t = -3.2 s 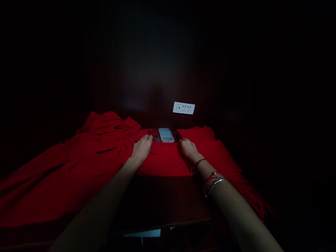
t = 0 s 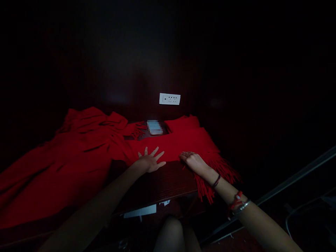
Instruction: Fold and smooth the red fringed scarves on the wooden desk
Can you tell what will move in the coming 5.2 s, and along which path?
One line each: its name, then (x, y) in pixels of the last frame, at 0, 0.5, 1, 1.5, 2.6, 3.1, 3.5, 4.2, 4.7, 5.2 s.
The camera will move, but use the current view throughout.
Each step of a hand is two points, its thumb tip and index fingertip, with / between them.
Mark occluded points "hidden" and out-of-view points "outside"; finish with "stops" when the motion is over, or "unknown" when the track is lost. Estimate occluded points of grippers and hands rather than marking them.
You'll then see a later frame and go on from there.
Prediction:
red fringed scarf: (150, 147) (147, 147) (149, 142) (148, 142) (161, 150) (165, 142) (158, 150) (162, 143) (172, 147) (158, 147)
left hand: (167, 163)/(163, 153) (169, 165)/(167, 153) (161, 153)/(164, 151) (155, 149)/(159, 149) (174, 132)/(173, 131) (178, 123)/(178, 121) (172, 131)/(170, 130) (171, 124)/(172, 120) (199, 119)/(200, 116) (201, 129)/(202, 127)
right hand: (183, 160)/(180, 158) (182, 155)/(181, 155) (183, 150)/(183, 151) (184, 150)/(183, 151) (183, 151)/(180, 150) (189, 147)/(185, 143) (178, 156)/(177, 157) (186, 149)/(179, 142) (217, 142)/(210, 139) (219, 149)/(213, 146)

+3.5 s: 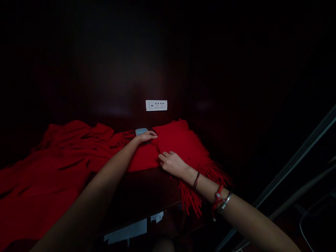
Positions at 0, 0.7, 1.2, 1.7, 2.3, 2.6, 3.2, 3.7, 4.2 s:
red fringed scarf: (143, 158) (147, 151) (159, 154) (145, 156) (144, 154) (143, 160) (132, 160) stops
left hand: (159, 137)/(158, 137) (157, 130)/(159, 126) (185, 122)/(186, 119) (191, 132)/(191, 129) (192, 133)/(193, 129) (162, 152)/(165, 149) (126, 164)/(129, 150) (120, 155)/(127, 145) (115, 157)/(122, 149)
right hand: (162, 163)/(163, 165) (171, 154)/(163, 147) (204, 144)/(197, 141) (209, 151)/(203, 149) (210, 153)/(205, 150) (211, 151)/(205, 146) (152, 156)/(150, 147) (161, 156)/(155, 148) (159, 164)/(149, 153)

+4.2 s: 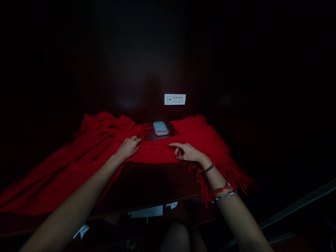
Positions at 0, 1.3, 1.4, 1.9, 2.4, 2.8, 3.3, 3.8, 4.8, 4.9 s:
left hand: (138, 146)/(143, 140) (133, 139)/(139, 135) (140, 143)/(142, 138) (149, 153)/(148, 150) (146, 151)/(145, 150) (146, 151)/(147, 151) (146, 148)/(147, 147) (148, 147)/(150, 142) (151, 155)/(166, 152) (153, 154)/(167, 152)
right hand: (179, 157)/(169, 146) (177, 158)/(174, 154) (178, 155)/(175, 154) (199, 152)/(194, 149) (201, 155)/(199, 153) (202, 152)/(199, 151) (201, 155)/(199, 152) (207, 151)/(204, 150) stops

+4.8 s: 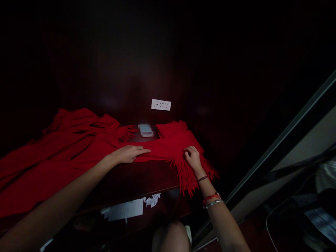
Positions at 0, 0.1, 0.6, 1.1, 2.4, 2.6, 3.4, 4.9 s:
left hand: (136, 154)/(151, 151) (138, 153)/(151, 151) (140, 157)/(144, 155) (139, 158)/(141, 154) (163, 155)/(171, 149) (161, 152)/(167, 150) (159, 151)/(163, 150) (164, 153)/(163, 152)
right hand: (186, 152)/(183, 152) (186, 151)/(183, 152) (185, 152)/(181, 152) (181, 154)/(179, 153) (185, 147)/(182, 145) (185, 150)/(182, 148) (183, 148)/(181, 149) (185, 149)/(184, 149)

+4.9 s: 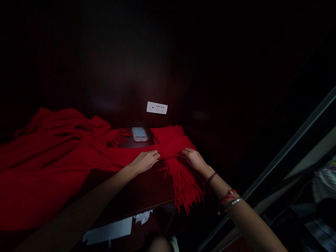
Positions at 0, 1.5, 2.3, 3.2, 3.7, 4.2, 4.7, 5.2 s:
red fringed scarf: (132, 155) (145, 159) (135, 157) (132, 157) (131, 156) (138, 159) stops
left hand: (158, 160)/(158, 160) (170, 139)/(170, 137) (155, 166)/(158, 159) (151, 165)/(159, 167) (153, 166)/(157, 167) (147, 158)/(142, 148) (136, 147)/(135, 145) (143, 147)/(144, 147)
right hand: (182, 156)/(181, 156) (183, 163)/(179, 159) (185, 163)/(181, 162) (184, 163)/(182, 163) (173, 145)/(171, 145) unknown

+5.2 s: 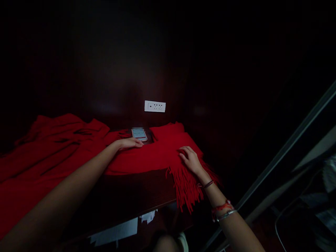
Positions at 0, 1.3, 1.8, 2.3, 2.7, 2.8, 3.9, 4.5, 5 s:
red fringed scarf: (138, 160) (142, 159) (140, 158) (140, 157) (141, 157) (142, 158) (140, 150) stops
left hand: (142, 147)/(144, 148) (148, 148)/(147, 146) (150, 145)/(149, 144) (156, 141)/(154, 143) (156, 139)/(155, 140) (156, 140)/(155, 140) (143, 157)/(147, 155) (142, 158)/(145, 157) (144, 166)/(143, 166)
right hand: (181, 154)/(178, 151) (187, 155)/(183, 152) (179, 161)/(175, 161) (181, 162)/(177, 162) (181, 160)/(178, 160) (181, 160)/(178, 161) (183, 161)/(180, 156) (179, 156)/(180, 155) (183, 160)/(181, 160)

